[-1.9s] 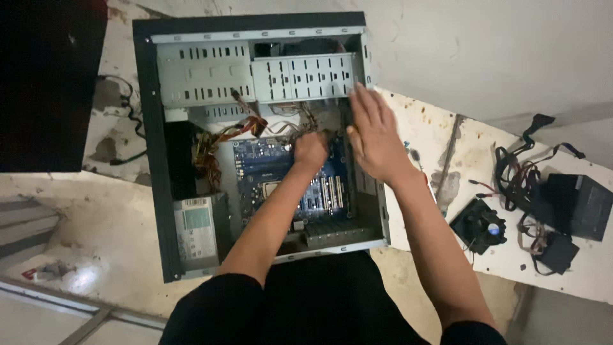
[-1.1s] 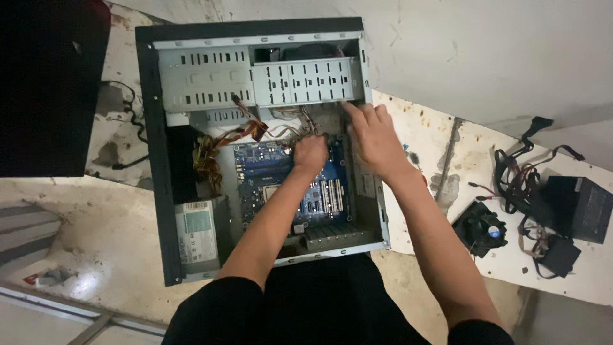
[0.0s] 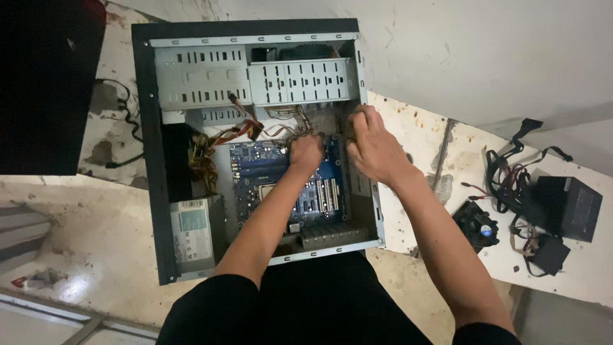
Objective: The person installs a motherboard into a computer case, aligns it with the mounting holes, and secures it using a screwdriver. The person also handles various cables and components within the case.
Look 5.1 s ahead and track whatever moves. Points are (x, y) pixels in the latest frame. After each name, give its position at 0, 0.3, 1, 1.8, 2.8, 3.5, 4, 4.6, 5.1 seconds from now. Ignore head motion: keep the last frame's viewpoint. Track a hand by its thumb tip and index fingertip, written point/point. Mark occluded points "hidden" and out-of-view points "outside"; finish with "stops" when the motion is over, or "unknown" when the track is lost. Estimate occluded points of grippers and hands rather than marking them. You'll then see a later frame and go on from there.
yellow-handled screwdriver: (350, 134) (350, 134) (349, 136) (387, 137) (350, 188) (337, 195) (329, 194) (318, 201) (264, 223)
small metal screw: hidden hidden hidden hidden (265, 186) (255, 195) (249, 197) (247, 214) hidden
left hand: (317, 143)/(317, 147) (316, 145)/(315, 152) (318, 145)/(316, 151) (317, 175)/(326, 161) (250, 188)/(253, 180) (246, 195)/(244, 190) (245, 199)/(242, 192) (195, 202)/(190, 182) (234, 167)/(237, 157)
right hand: (348, 140)/(351, 126) (347, 136)/(354, 122) (347, 138)/(347, 116) (399, 136)/(413, 124) (402, 189)/(399, 175) (391, 192)/(384, 180) (380, 195)/(375, 175) (361, 194)/(362, 174) (279, 223)/(278, 205)

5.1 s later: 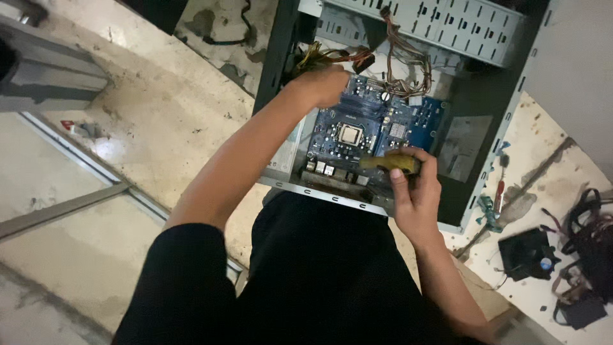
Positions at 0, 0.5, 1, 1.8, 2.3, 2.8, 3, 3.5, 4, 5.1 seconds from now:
yellow-handled screwdriver: (378, 162) (354, 164) (341, 160) (334, 158) (309, 153) (310, 152) (311, 152) (314, 155) hidden (316, 147)
left hand: (338, 93)/(343, 83) (328, 95)/(339, 69) (331, 94)/(339, 80) (327, 98)/(339, 70) (336, 93)/(340, 74) (336, 96)/(339, 76) (337, 95)/(336, 76) (338, 99)/(342, 75) (338, 91)/(341, 73) (324, 101)/(339, 69)
right hand: (396, 169)/(403, 149) (361, 173)/(371, 155) (345, 169)/(354, 151) (339, 169)/(348, 150) (307, 170)/(306, 144) (304, 168)/(292, 143) (309, 164)/(307, 142) (309, 166)/(313, 151) (312, 160)/(297, 131) (313, 160)/(320, 145)

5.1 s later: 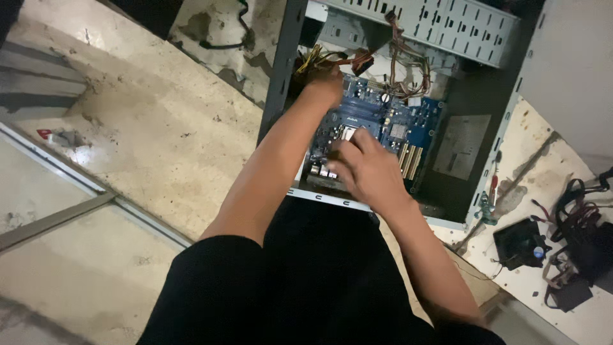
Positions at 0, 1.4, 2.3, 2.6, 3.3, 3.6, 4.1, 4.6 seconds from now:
left hand: (327, 104)/(339, 72) (333, 93)/(338, 76) (340, 90)/(339, 79) (339, 94)/(339, 79) (337, 101)/(339, 76) (337, 99)/(339, 78) (332, 98)/(338, 75) (320, 100)/(331, 78)
right hand: (330, 167)/(336, 150) (335, 169)/(322, 137) (331, 180)/(328, 157) (330, 177)/(323, 150) (327, 182)/(319, 160) (332, 174)/(313, 155) (319, 186)/(323, 166) (359, 190)/(370, 176)

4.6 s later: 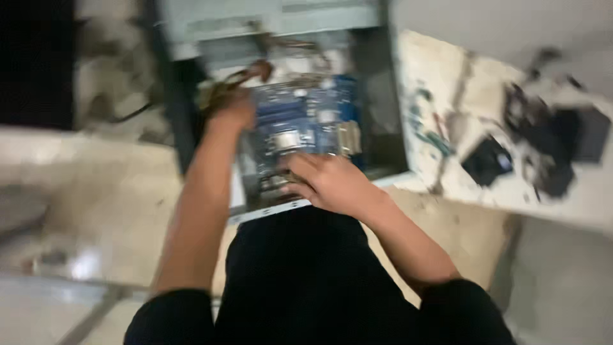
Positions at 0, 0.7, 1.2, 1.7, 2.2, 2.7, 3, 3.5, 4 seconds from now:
yellow-handled screwdriver: hidden (462, 188) (438, 162) (463, 155) (402, 166) (384, 186) (388, 185) (392, 186) (394, 186)
small metal screw: hidden hidden hidden (446, 175) (334, 154) (310, 145) (312, 145) (317, 145) (332, 148)
left hand: (244, 116)/(245, 92) (346, 120)/(349, 93) (398, 144)/(405, 122) (454, 177)/(463, 167) (328, 156)/(324, 153) (301, 152)/(300, 142) (311, 151)/(310, 142) (319, 152)/(319, 141) (334, 152)/(334, 144)
right hand: (285, 189)/(288, 172) (458, 189)/(459, 182) (436, 171)/(440, 171) (441, 174)/(436, 174) (424, 184)/(414, 171) (402, 203)/(399, 184) (409, 203)/(403, 186) (410, 202)/(403, 187) (421, 195)/(417, 190)

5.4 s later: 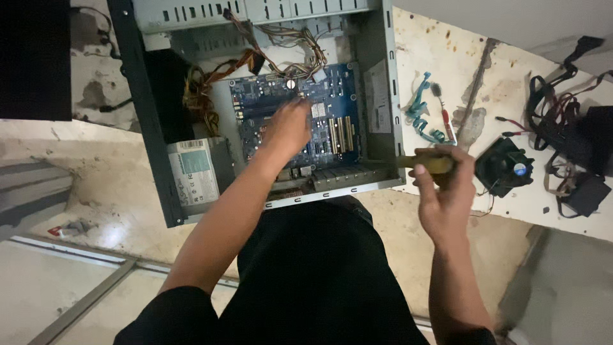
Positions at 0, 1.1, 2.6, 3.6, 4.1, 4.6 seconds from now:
yellow-handled screwdriver: (412, 162) (383, 157) (383, 158) (383, 159) (378, 160) (366, 157)
left hand: (303, 118)/(310, 109) (299, 138)/(293, 118) (302, 140)/(304, 114) (303, 141)/(300, 122) (303, 147)/(299, 130) (304, 148)/(299, 128)
right hand: (420, 167)/(440, 147) (377, 158)/(392, 142) (376, 163)/(391, 144) (375, 159)/(388, 145) (366, 163)/(387, 149) (364, 167)/(365, 150)

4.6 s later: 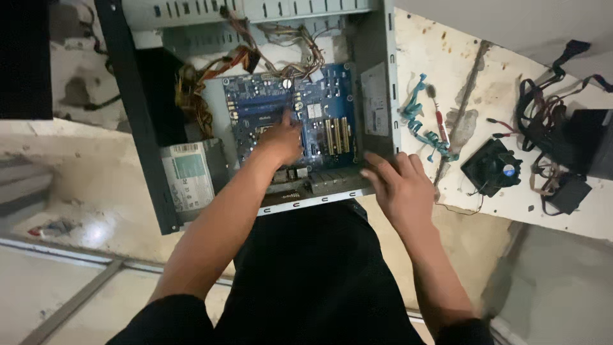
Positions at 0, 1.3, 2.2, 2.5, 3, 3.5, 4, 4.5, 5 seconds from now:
yellow-handled screwdriver: (369, 162) hidden hidden hidden hidden hidden hidden hidden (455, 173)
right hand: (366, 173)/(368, 155) (374, 171)/(369, 142) (388, 184)/(372, 146) (375, 176)/(373, 141) (374, 176)/(366, 147) (371, 174)/(379, 157) (380, 175)/(367, 152) (375, 171)/(380, 163) (479, 194)/(496, 181)

